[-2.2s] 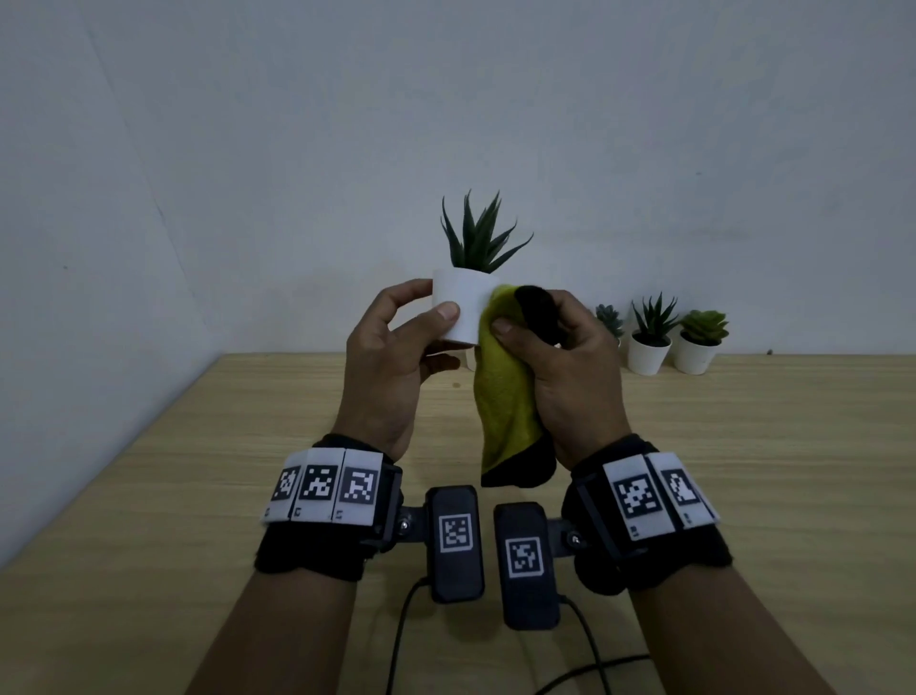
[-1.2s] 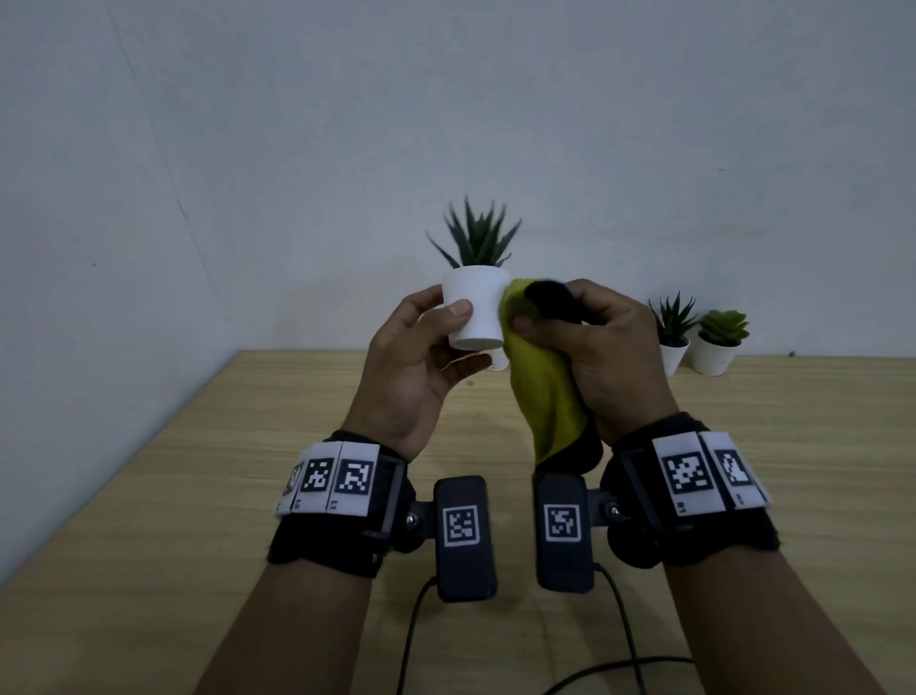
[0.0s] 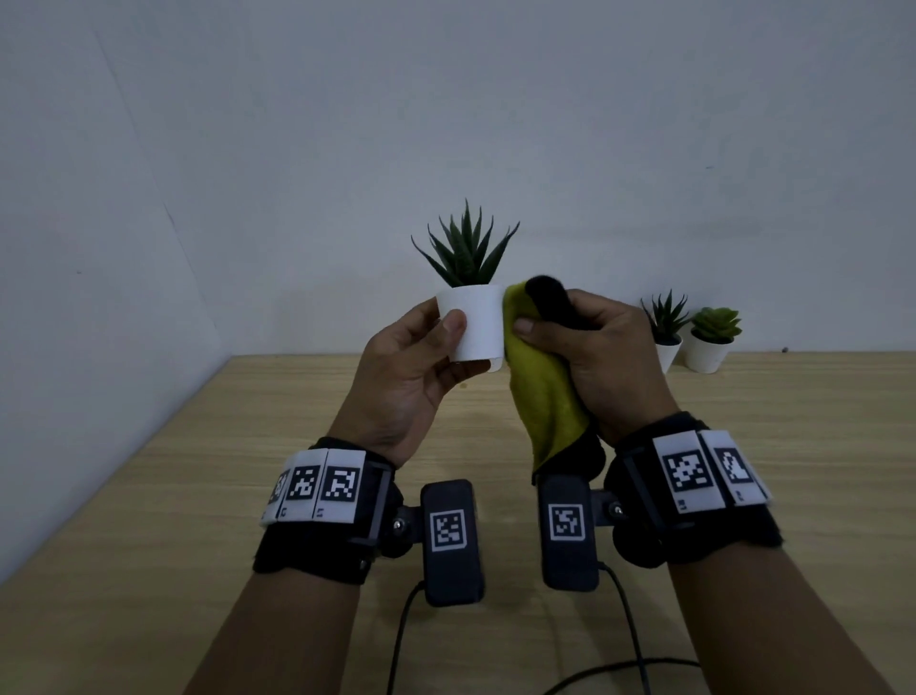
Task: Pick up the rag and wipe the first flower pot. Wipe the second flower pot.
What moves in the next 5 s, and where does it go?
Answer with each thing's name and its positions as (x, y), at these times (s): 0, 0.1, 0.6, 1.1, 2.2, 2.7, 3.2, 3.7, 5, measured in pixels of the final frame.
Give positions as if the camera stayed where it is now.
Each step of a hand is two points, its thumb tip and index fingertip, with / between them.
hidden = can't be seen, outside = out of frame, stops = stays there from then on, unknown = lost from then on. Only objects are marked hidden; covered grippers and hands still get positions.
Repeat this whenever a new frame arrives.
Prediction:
yellow rag with black trim: (545, 381) (546, 378) (546, 385) (533, 388) (539, 388) (540, 381) (565, 385) (565, 405) (584, 400)
spiky succulent in white pot: (469, 295) (471, 296) (469, 290) (461, 289) (471, 299) (499, 299) (505, 309) (484, 334) (500, 325)
left hand: (453, 316)/(467, 298) (458, 320)/(459, 296) (459, 322)/(450, 302) (468, 322)/(441, 305) (443, 313)/(458, 304) (447, 320)/(464, 307) (441, 327)/(425, 301) (459, 349)/(436, 327) (474, 316)/(428, 276)
right hand: (517, 322)/(524, 300) (521, 321)/(528, 299) (515, 328)/(523, 303) (494, 338)/(499, 310) (511, 330)/(516, 304) (521, 320)/(528, 298) (554, 334)/(557, 316) (559, 361)/(555, 358) (581, 360)/(575, 357)

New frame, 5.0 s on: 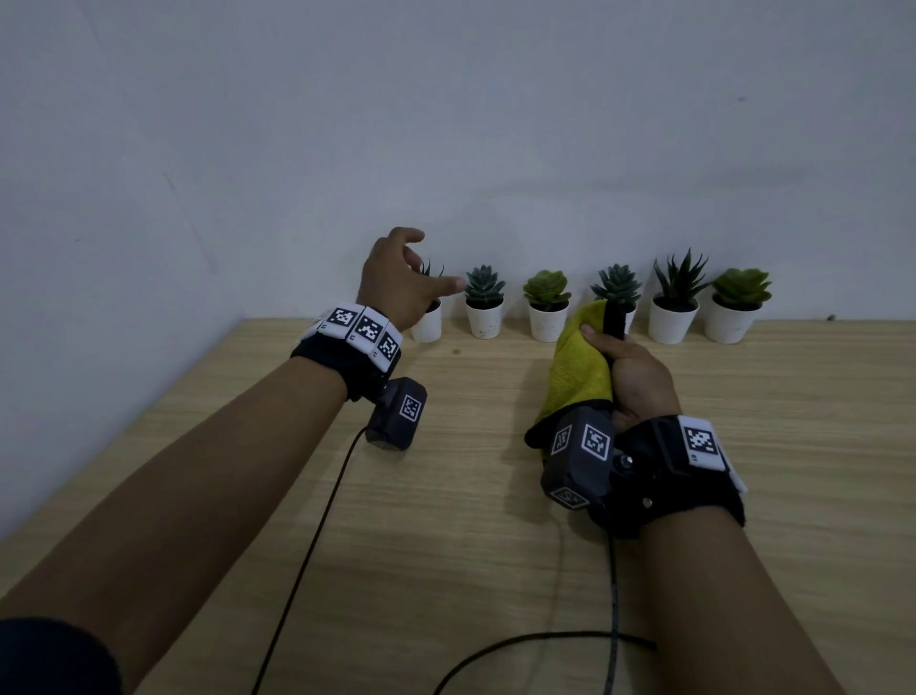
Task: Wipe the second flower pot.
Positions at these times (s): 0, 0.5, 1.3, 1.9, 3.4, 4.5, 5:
yellow rag with black trim: (577, 373) (582, 372) (556, 346) (491, 365) (459, 354) (481, 364) (492, 367)
blue-green rosette succulent in white pot: (484, 304) (497, 304) (451, 292) (377, 310) (354, 283) (374, 291) (359, 279)
left hand: (459, 282)/(416, 239) (509, 298)/(492, 259) (441, 274)/(430, 238) (417, 298)/(401, 245) (386, 273)/(395, 251) (400, 276)/(403, 266) (378, 265)/(398, 258)
right hand: (573, 329)/(571, 326) (582, 330)/(580, 326) (547, 297)/(548, 281) (461, 306)/(460, 282) (464, 269)/(445, 244) (456, 291)/(451, 262) (456, 299)/(453, 267)

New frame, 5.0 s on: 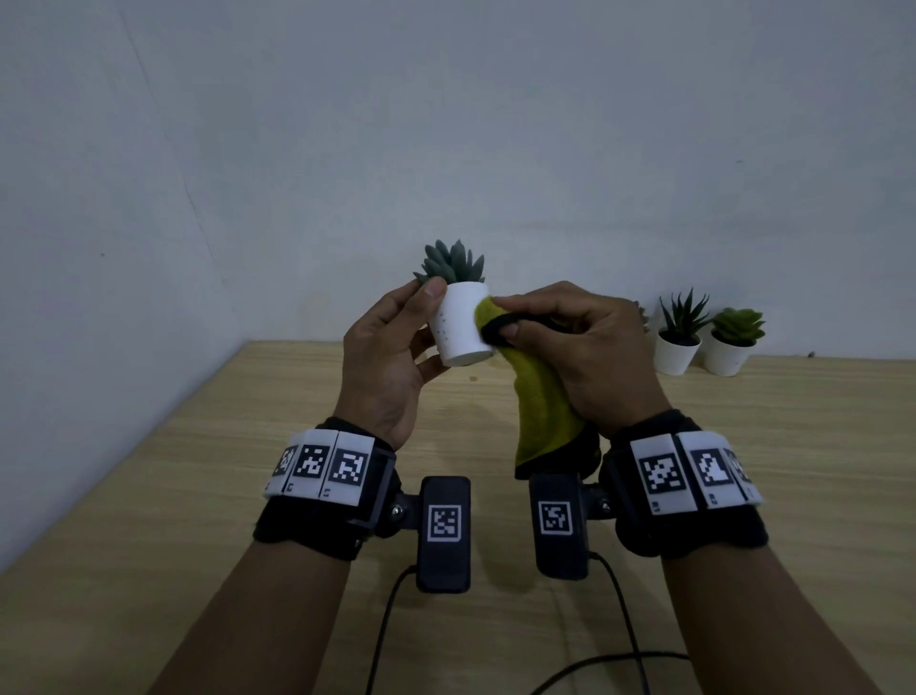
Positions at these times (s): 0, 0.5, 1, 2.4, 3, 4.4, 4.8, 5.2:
blue-green rosette succulent in white pot: (458, 302) (451, 304) (461, 296) (465, 298) (469, 298) (465, 289) (446, 283) (460, 287)
left hand: (440, 291)/(448, 284) (447, 301)/(437, 302) (435, 295)/(446, 297) (454, 306)/(462, 297) (451, 308)/(459, 299) (469, 302)/(460, 291) (449, 301)/(454, 290) (444, 297)/(454, 291)
right hand: (508, 325)/(507, 295) (500, 336)/(494, 311) (510, 323)/(508, 301) (513, 315)/(511, 289) (518, 310)/(516, 288) (510, 297)/(511, 271) (496, 313)/(494, 291) (506, 306)/(504, 283)

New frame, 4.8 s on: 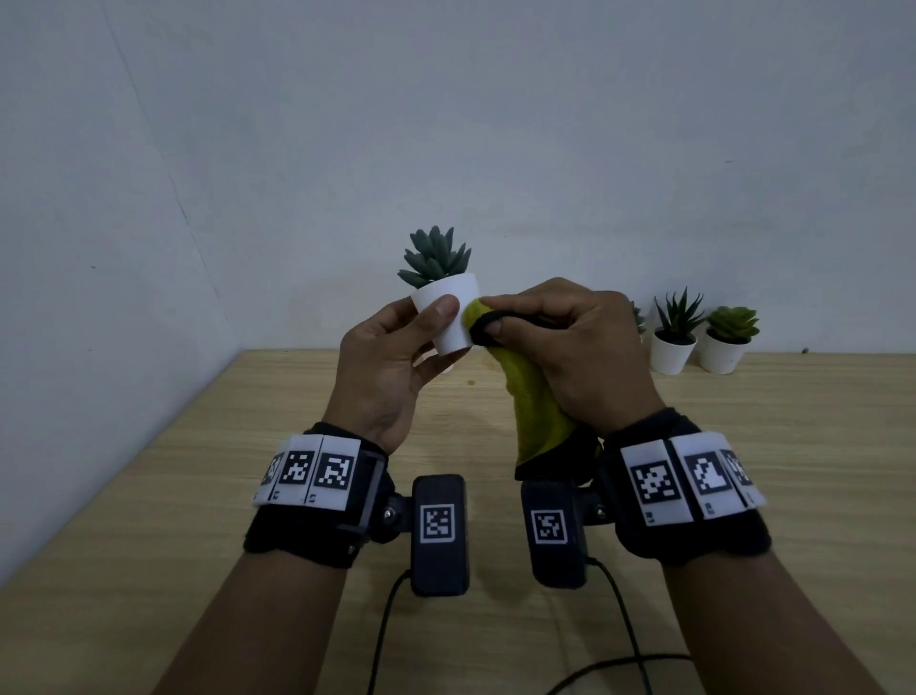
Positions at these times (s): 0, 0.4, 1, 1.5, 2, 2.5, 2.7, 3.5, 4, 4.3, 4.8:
yellow rag with black trim: (537, 391) (539, 384) (538, 392) (540, 383) (536, 384) (541, 390) (545, 394) (545, 378) (542, 377) stops
blue-green rosette succulent in white pot: (442, 289) (457, 293) (448, 285) (453, 292) (445, 289) (438, 280) (442, 281) (461, 284) (461, 284) stops
left hand: (446, 307)/(450, 296) (441, 303)/(451, 297) (430, 296)/(438, 288) (469, 310)/(453, 291) (448, 303)/(450, 289) (433, 294)/(445, 292) (426, 291)/(439, 293) (438, 296)/(457, 286) (441, 297)/(458, 286) (451, 304)/(455, 290) (472, 317)/(441, 296)
right hand: (493, 319)/(491, 296) (503, 311)/(501, 289) (496, 316)/(495, 295) (508, 303)/(505, 279) (504, 309)/(501, 284) (503, 317)/(500, 295) (500, 323)/(497, 299) (520, 301)/(520, 276) (513, 304)/(512, 277) (515, 297)/(517, 272) (514, 295)/(514, 270)

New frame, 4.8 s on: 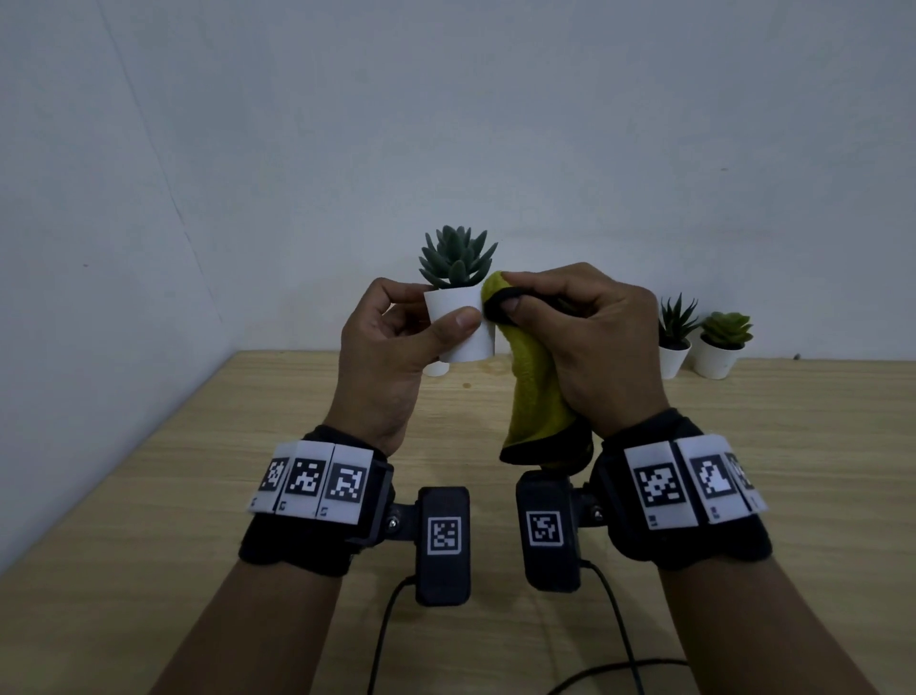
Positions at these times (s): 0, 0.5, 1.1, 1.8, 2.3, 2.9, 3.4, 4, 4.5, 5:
yellow rag with black trim: (535, 375) (543, 375) (534, 391) (540, 378) (535, 374) (536, 391) (531, 390) (544, 394) (521, 379) (523, 379)
blue-green rosette succulent in white pot: (459, 294) (462, 295) (438, 274) (457, 286) (457, 293) (424, 280) (427, 279) (447, 286) (425, 292) (422, 285)
left hand: (468, 319)/(438, 299) (480, 329)/(435, 296) (426, 286)/(435, 285) (429, 291)/(461, 289) (445, 293)/(463, 291) (421, 285)/(431, 284) (433, 282)/(441, 285) (431, 284)/(458, 286) (421, 284)/(449, 282) (428, 288)/(444, 274)
right hand: (511, 298)/(511, 273) (522, 296)/(521, 273) (490, 317)/(490, 294) (516, 298)/(516, 273) (515, 293)/(514, 272) (498, 314)/(497, 296) (498, 312)/(495, 292) (506, 315)/(503, 293) (489, 304)/(492, 284) (499, 304)/(502, 288)

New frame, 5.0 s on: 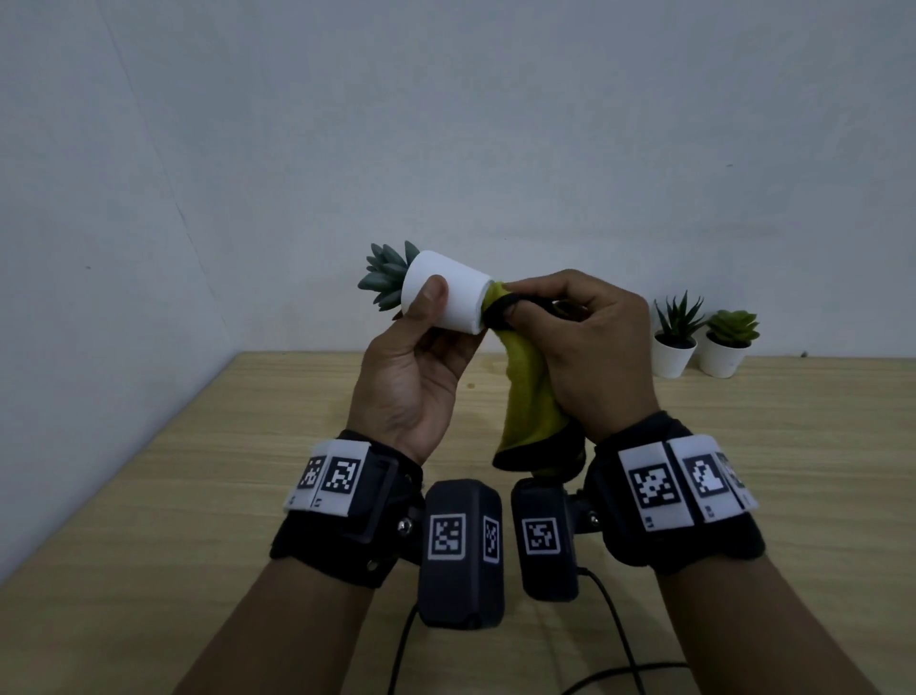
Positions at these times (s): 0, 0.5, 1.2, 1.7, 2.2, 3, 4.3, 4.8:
yellow rag with black trim: (530, 381) (529, 393) (530, 388) (532, 399) (524, 386) (549, 365) (546, 373) (543, 391)
blue-green rosette succulent in white pot: (426, 287) (425, 288) (421, 286) (423, 284) (427, 285) (476, 295) (469, 286) (459, 292)
left hand: (433, 290)/(448, 275) (436, 293)/(443, 280) (438, 292)/(439, 282) (445, 292)/(441, 278) (445, 295)/(442, 281) (462, 321)/(477, 299) (439, 309)/(466, 288) (442, 300)/(468, 300)
right hand: (505, 306)/(507, 290) (497, 317)/(500, 304) (511, 307)/(502, 298) (490, 330)/(499, 312) (499, 317)/(508, 303) (522, 295)/(532, 276) (521, 302)/(531, 285) (495, 325)/(501, 306)

